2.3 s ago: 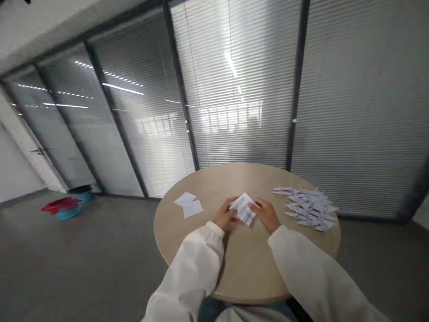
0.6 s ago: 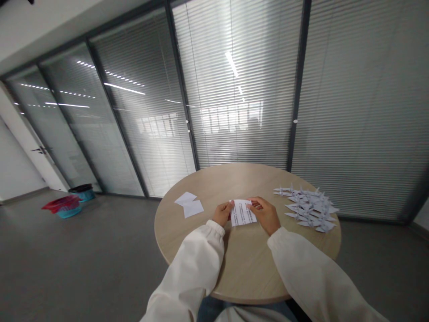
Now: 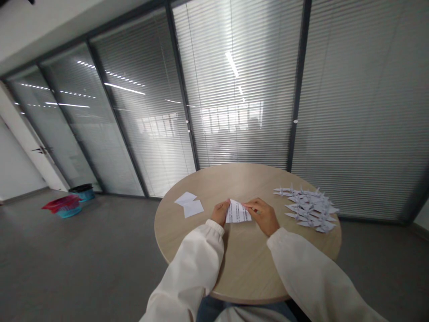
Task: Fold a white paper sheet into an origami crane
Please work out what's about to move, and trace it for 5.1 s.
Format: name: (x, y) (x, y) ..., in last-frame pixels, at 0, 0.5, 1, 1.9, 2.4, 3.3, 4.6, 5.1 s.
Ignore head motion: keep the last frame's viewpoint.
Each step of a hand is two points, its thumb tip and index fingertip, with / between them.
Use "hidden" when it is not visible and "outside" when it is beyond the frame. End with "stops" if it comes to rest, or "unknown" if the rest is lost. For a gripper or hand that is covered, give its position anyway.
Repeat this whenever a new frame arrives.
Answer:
white printed paper sheet: (237, 212) (234, 214) (234, 215) (241, 218) (243, 221) stops
left hand: (232, 198)/(233, 209) (231, 199)/(234, 208) (231, 199)/(236, 208) (242, 210)/(242, 209) (242, 208)/(241, 208) (241, 206)/(240, 210) (242, 210)/(239, 215) (243, 210)/(238, 215)
right hand: (247, 207)/(242, 204) (245, 214)/(237, 212) (244, 217)/(236, 217) (242, 214)/(241, 215) stops

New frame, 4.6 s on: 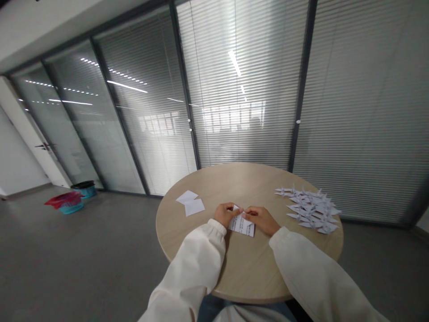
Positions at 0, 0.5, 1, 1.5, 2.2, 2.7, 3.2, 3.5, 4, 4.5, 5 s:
left hand: (243, 210)/(240, 214) (244, 209)/(239, 215) (240, 207)/(238, 210) (240, 206)/(238, 210) (244, 212)/(239, 211) (241, 209)/(237, 207) (242, 210)/(236, 205) (239, 208)/(232, 203) (241, 210)/(234, 201) (243, 213)/(236, 205) (241, 209)/(234, 202)

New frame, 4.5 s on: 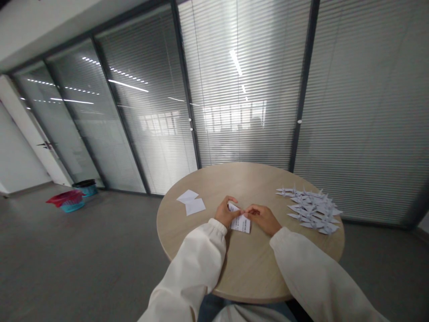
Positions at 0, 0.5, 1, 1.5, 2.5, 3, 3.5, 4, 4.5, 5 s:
white printed paper sheet: (241, 220) (241, 219) (242, 220) (243, 222) (244, 225) stops
left hand: (244, 212)/(236, 204) (242, 208)/(234, 201) (243, 208)/(235, 200) (244, 211)/(236, 202) (244, 209)/(236, 200) (244, 210)/(236, 201) (244, 209)/(236, 200) (239, 202)/(236, 198) (245, 212)/(237, 202) (242, 209)/(237, 202)

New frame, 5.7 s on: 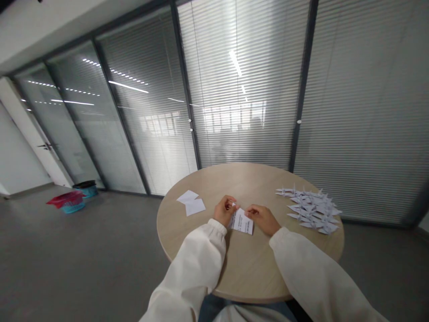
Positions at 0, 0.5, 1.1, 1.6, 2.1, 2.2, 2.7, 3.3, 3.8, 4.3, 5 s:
white printed paper sheet: (242, 221) (243, 220) (246, 217) (243, 214) (236, 207) (237, 207) (242, 208) (243, 210) (243, 210) (246, 213) (246, 207)
left hand: (239, 207)/(236, 203) (241, 209)/(240, 208) (243, 210)/(241, 209) (243, 207)/(239, 211) (236, 201)/(233, 206) (236, 201)/(234, 206) (243, 208)/(239, 208) (245, 209)/(240, 210) (245, 210)/(243, 211) (249, 215)/(247, 214) (244, 210)/(238, 205)
right hand: (246, 213)/(246, 216) (247, 212)/(246, 214) (252, 204)/(250, 206) (250, 208)/(243, 200) (243, 218)/(240, 214) (243, 217)/(240, 213) (246, 211)/(246, 213) (247, 211)/(248, 213) (247, 212)/(249, 214) (248, 210)/(248, 201) (250, 207)/(252, 199)

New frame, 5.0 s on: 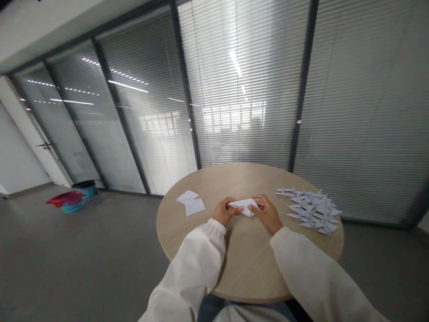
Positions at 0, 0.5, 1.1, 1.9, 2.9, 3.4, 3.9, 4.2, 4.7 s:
white printed paper sheet: (245, 207) (246, 208) (248, 211) (248, 211) (247, 210) (247, 212) (248, 214) stops
left hand: (244, 210)/(237, 204) (242, 206)/(239, 200) (241, 206)/(239, 204) (237, 201)/(237, 204) (240, 204)/(239, 205) (243, 207)/(240, 208) (244, 209)/(241, 209) (245, 210)/(241, 211) (243, 207)/(239, 211)
right hand: (250, 206)/(252, 198) (249, 208)/(249, 202) (247, 211)/(247, 202) (248, 211)/(247, 203) (247, 211)/(245, 205) (246, 213)/(244, 205) (245, 215)/(243, 207) stops

